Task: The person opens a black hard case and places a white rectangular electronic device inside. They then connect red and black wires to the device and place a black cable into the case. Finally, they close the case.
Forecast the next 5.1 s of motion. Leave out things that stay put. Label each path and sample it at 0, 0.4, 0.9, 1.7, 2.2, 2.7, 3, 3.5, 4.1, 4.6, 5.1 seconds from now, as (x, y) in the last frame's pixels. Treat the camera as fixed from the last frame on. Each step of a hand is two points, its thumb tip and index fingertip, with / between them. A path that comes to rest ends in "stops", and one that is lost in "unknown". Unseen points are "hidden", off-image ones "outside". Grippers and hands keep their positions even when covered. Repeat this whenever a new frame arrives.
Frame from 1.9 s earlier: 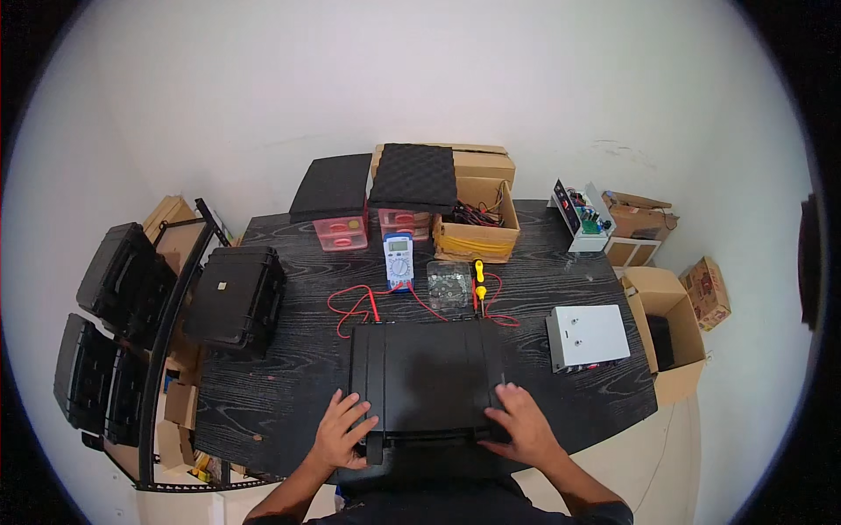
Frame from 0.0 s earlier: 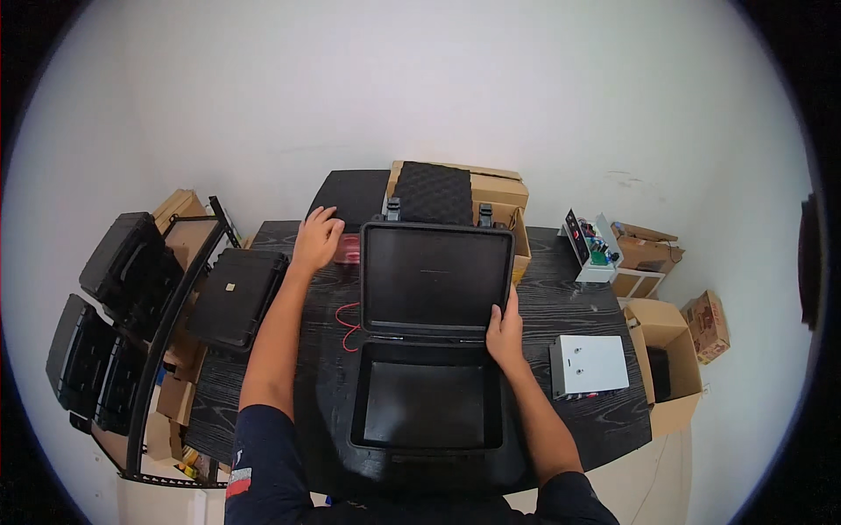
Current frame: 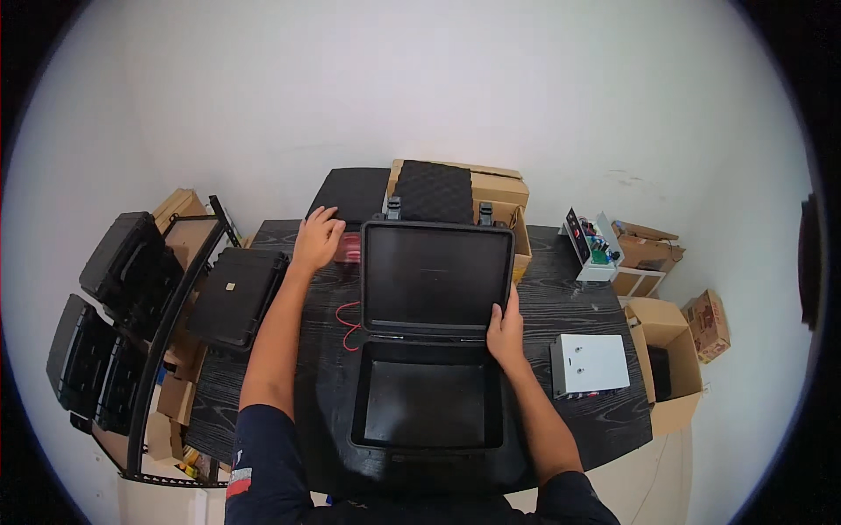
flat black foam sheet: (352, 196) (351, 189) (351, 150) (425, 398) stops
egg-crate foam sheet: (434, 192) (434, 192) (434, 192) (434, 192) (434, 192) (434, 192) (434, 192) (435, 192) (432, 176) (413, 131) (444, 267)
left hand: (341, 224)/(339, 222) (345, 223)/(340, 213) (292, 225)/(299, 180) (348, 330)/(348, 322) (337, 237)/(346, 212) (348, 238)/(348, 206) (393, 228)/(400, 201) (393, 218)/(398, 206) (394, 160)/(389, 159) (340, 123)/(324, 102) (361, 231)/(362, 214)
right hand: (498, 305)/(513, 278) (498, 306)/(513, 279) (495, 306)/(513, 278) (444, 423)/(435, 399) (441, 426)/(436, 403) (441, 426)/(436, 403) (441, 425)/(437, 402) (441, 426)/(436, 402) (440, 426)/(437, 402) (450, 396)/(448, 364) (475, 354)/(483, 333)

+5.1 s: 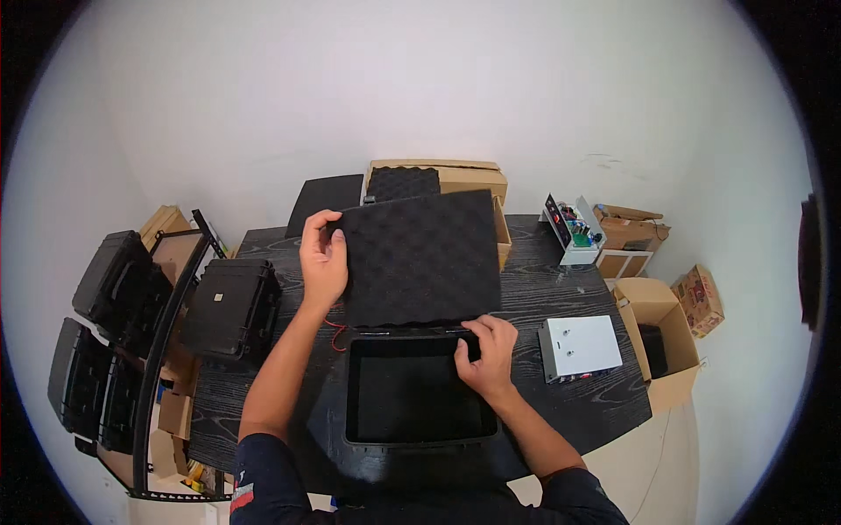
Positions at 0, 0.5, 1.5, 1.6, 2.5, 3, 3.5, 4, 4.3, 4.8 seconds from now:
black foam frame insert: (653, 350) (653, 350) (653, 350) (653, 350) (653, 350) (653, 350) (653, 350) (629, 359) (634, 361) (684, 306)
left hand: (339, 232)/(338, 216) (380, 277)/(359, 232) (383, 308)/(372, 268) (382, 310)/(372, 271) (394, 357)/(391, 320) (384, 364)/(382, 325) (493, 437)/(479, 404) (491, 444)/(470, 410) (483, 448)/(473, 410) (501, 438)/(495, 403)
right hand: (462, 345)/(467, 323) (448, 351)/(450, 323) (455, 290)/(460, 256) (454, 300)/(458, 269) (444, 342)/(447, 322) (492, 349)/(493, 332) (648, 353)/(657, 343) (627, 344)/(625, 334) (633, 347)/(632, 339) (690, 299)/(692, 280)

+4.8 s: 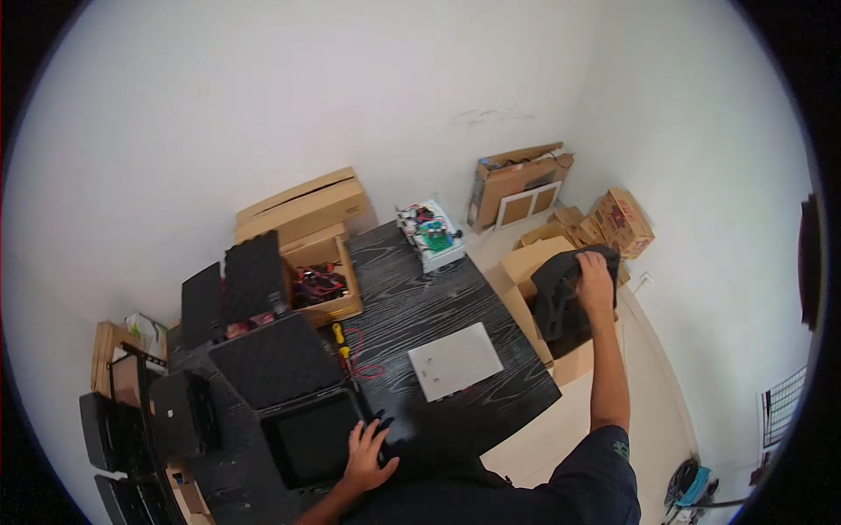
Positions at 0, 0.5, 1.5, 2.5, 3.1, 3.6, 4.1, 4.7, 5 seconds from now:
black foam frame insert: (570, 294) (324, 390) (290, 419) stops
white rectangular electronic device: (455, 361) (455, 361) (455, 361) (455, 361) (454, 362) (450, 362) (325, 430) (327, 437) (327, 437)
left hand: (398, 458)/(386, 431) (310, 458)/(293, 416) (292, 457)/(258, 426) (315, 461)/(287, 433) (315, 460)/(290, 433) (301, 444)/(294, 426) (297, 438)/(291, 422) stops
right hand: (583, 277)/(580, 257) (387, 344)/(366, 321) (305, 407)/(290, 389) (341, 438)/(329, 407) (459, 398)/(436, 342) (470, 386)/(434, 344) (358, 459)/(313, 404) (340, 458)/(305, 414) (343, 461)/(305, 421)

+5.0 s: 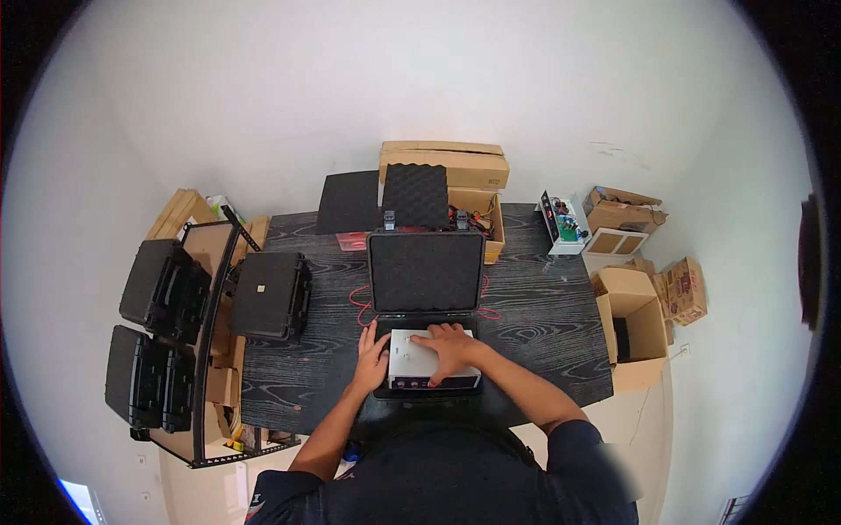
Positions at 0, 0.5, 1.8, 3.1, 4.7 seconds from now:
black cable with red clips: hidden hidden (474, 219) (500, 232) (464, 336)
left hand: (385, 353)/(389, 335) (386, 354)/(393, 336) (414, 405)/(408, 348) (414, 381)/(407, 346) (423, 359)/(425, 358)
right hand: (438, 386)/(414, 339) (433, 391)/(410, 348) (457, 357)/(472, 325) (516, 236)/(520, 226) (583, 297)/(581, 292)

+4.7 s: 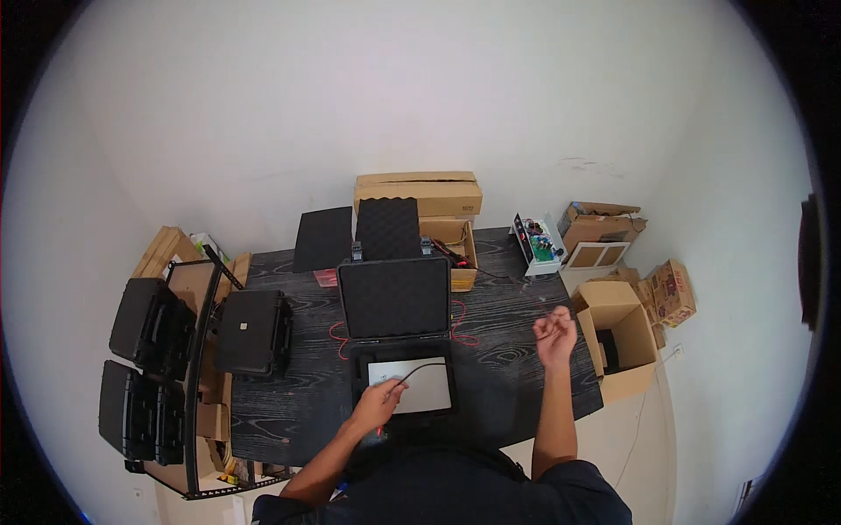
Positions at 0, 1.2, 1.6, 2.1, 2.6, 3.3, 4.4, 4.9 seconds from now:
black cable with red clips: (440, 364) (444, 356) (425, 355) (404, 342) (401, 369) (411, 374) (417, 364) (405, 365)
left hand: (403, 389)/(405, 387) (401, 372)/(408, 373) (410, 347)/(419, 361) (388, 347)/(413, 367) (372, 326)/(394, 315) (408, 353)/(420, 395) (412, 344)/(427, 366) (390, 337)/(411, 363)
right hand: (560, 316)/(557, 311) (504, 327)/(501, 321) (425, 351)/(418, 336) (426, 341)/(422, 332) (411, 383)/(410, 379) (421, 365)/(418, 359) (438, 349)/(437, 346) (462, 361)/(456, 347)

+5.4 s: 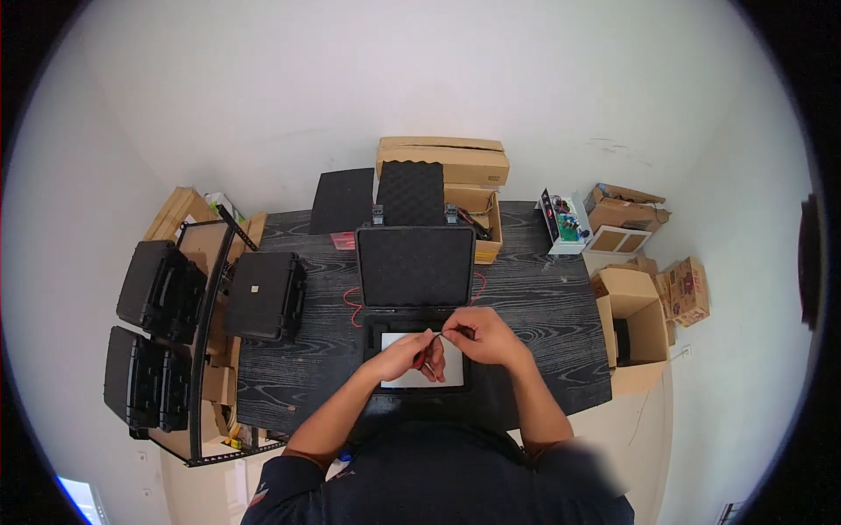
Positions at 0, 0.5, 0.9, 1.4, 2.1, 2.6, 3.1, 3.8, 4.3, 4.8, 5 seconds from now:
black cable with red clips: (430, 346) (426, 348) (430, 352) (428, 349) (417, 337) (409, 329) (395, 326) (414, 334) (427, 337) (426, 355) (427, 356)
left hand: (427, 324)/(434, 362) (424, 328)/(434, 374) (435, 333)/(441, 363) (430, 330)/(435, 365) (403, 322)/(415, 357) (377, 307)/(392, 341) (358, 306)/(371, 341) (382, 315)/(406, 338) (416, 312)/(436, 324) (430, 333)/(432, 379) (430, 333)/(435, 382)
right hand: (449, 334)/(448, 332) (438, 336)/(438, 339) (447, 330)/(446, 331) (440, 331)/(438, 333) (439, 333)/(435, 322) (467, 318)/(464, 312) (521, 305)/(528, 320) (430, 332)/(428, 326) (434, 346)/(434, 346) (440, 344)/(444, 342) (441, 343)/(445, 348)

